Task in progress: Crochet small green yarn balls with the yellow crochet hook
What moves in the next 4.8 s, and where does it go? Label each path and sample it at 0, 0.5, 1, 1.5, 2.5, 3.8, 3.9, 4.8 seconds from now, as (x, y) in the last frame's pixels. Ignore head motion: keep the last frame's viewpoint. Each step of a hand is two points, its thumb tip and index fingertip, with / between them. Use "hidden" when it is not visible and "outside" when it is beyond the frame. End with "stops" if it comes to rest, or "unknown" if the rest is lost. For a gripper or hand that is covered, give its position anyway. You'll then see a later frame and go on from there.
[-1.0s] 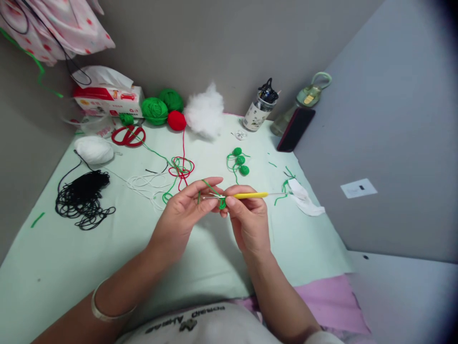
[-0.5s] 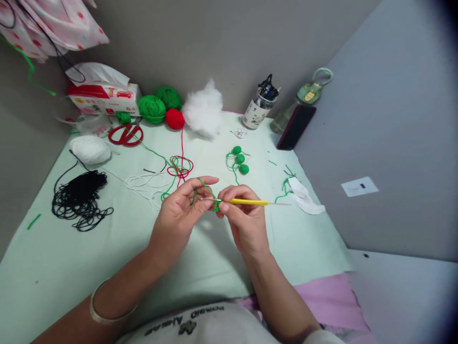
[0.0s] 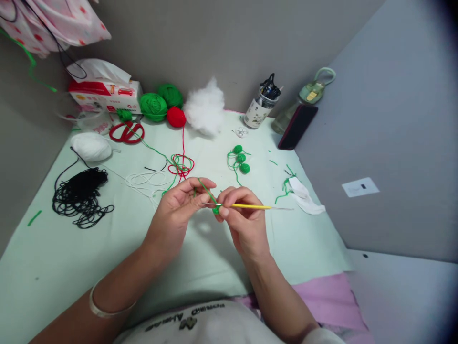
yellow crochet hook: (250, 206) (256, 207) (253, 217) (257, 200) (271, 209) (268, 219) (239, 251) (273, 197)
small green crochet piece: (216, 209) (222, 200) (221, 199) (217, 200) (211, 198) (217, 201) (215, 200) (212, 197)
left hand: (214, 193)/(215, 187) (218, 197)/(220, 185) (222, 197)/(219, 183) (220, 196)/(220, 179) (214, 194)/(216, 182) (220, 198)/(219, 178) (218, 197)/(219, 176) (212, 194)/(216, 184)
right hand: (216, 208)/(226, 207) (224, 198)/(232, 199) (222, 201)/(224, 200) (234, 198)/(226, 193) (242, 202)/(230, 196) (236, 210)/(223, 202) (223, 217)/(208, 209) (248, 195)/(237, 195)

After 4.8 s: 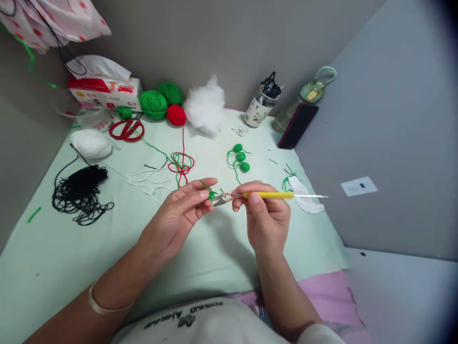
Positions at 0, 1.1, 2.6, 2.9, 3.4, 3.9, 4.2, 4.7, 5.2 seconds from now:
yellow crochet hook: (273, 195) (266, 200) (232, 245) (263, 232) (273, 268) (276, 205) (277, 194) (269, 204) (228, 230)
small green crochet piece: (212, 195) (220, 200) (213, 196) (214, 201) (217, 211) (224, 209) (216, 200) (209, 194) (210, 190)
left hand: (213, 191)/(217, 181) (220, 199)/(222, 183) (215, 193)/(212, 176) (213, 194)/(211, 180) (217, 204)/(215, 185) (227, 204)/(228, 186) (215, 193)/(217, 179) (212, 189)/(214, 175) (212, 188)/(215, 174)
right hand: (248, 193)/(237, 192) (240, 197)/(227, 197) (224, 212)/(204, 206) (230, 214)/(216, 207) (237, 235)/(222, 231) (248, 202)/(235, 201) (250, 194)/(236, 194) (237, 196)/(223, 190) (216, 203)/(200, 196)

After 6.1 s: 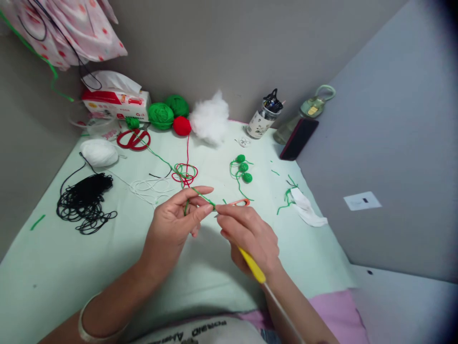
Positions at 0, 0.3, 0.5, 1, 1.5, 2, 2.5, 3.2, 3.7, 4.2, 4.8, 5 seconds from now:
yellow crochet hook: (254, 268) (263, 241) (272, 210) (267, 227) (266, 207) (278, 211) (266, 233) (267, 208) (275, 218) (268, 236) (265, 227) (264, 223)
left hand: (214, 203)/(213, 190) (220, 208)/(222, 193) (219, 212)/(220, 193) (218, 204)/(222, 192) (224, 209)/(226, 196) (222, 211)/(221, 197) (223, 213)/(222, 201) (221, 208)/(222, 195) (222, 207)/(220, 195) (213, 209)/(220, 201) (218, 207)/(216, 191) (211, 206)/(216, 192)
right hand: (226, 229)/(209, 222) (233, 222)/(220, 216) (246, 211)/(231, 211) (234, 216)/(227, 207) (243, 205)/(235, 203) (253, 210)/(241, 209) (239, 221)/(225, 219) (242, 207)/(235, 206) (243, 213)/(233, 212) (232, 221)/(224, 218) (236, 215)/(226, 213) (233, 214)/(226, 212)

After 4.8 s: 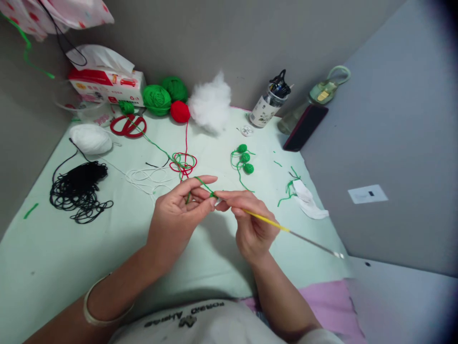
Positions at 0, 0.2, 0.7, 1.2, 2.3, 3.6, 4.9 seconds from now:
yellow crochet hook: (268, 221) (266, 216) (266, 216) (254, 233) (266, 200) (271, 196) (271, 196)
right hand: (236, 207)/(226, 205) (234, 206)/(225, 204) (233, 205)/(225, 205) (226, 209)/(216, 201) (243, 197)/(235, 197) (244, 195)/(233, 195) (250, 193)/(241, 195)

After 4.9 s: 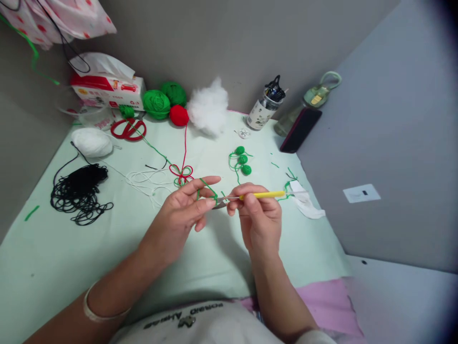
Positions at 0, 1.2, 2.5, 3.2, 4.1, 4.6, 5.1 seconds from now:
yellow crochet hook: (266, 195) (279, 233) (273, 205) (261, 205) (266, 245) (271, 204) (262, 212)
small green crochet piece: (215, 200) (216, 202) (218, 205) (219, 203) (215, 203) (218, 204) (222, 207)
left hand: (218, 198)/(220, 180) (218, 203)/(220, 191) (221, 203)/(221, 182) (223, 203)/(225, 186) (219, 205)/(217, 183) (220, 200)/(220, 180) (225, 206)/(225, 186)
right hand: (245, 192)/(237, 194) (239, 217)/(229, 210) (246, 201)/(234, 202) (238, 200)/(229, 199) (230, 222)/(217, 214) (244, 199)/(233, 199) (236, 202)/(227, 201)

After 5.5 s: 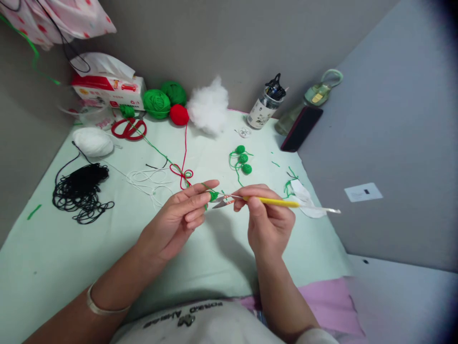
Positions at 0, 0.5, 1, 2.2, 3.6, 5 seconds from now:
yellow crochet hook: (276, 202) (263, 196) (260, 197) (272, 226) (262, 197) (265, 191)
small green crochet piece: (213, 196) (217, 201) (218, 202) stops
right hand: (246, 197)/(236, 194) (244, 194)/(235, 193) (239, 195)/(230, 195) (239, 214)/(227, 207) (240, 195)/(231, 197) (251, 191)/(237, 196)

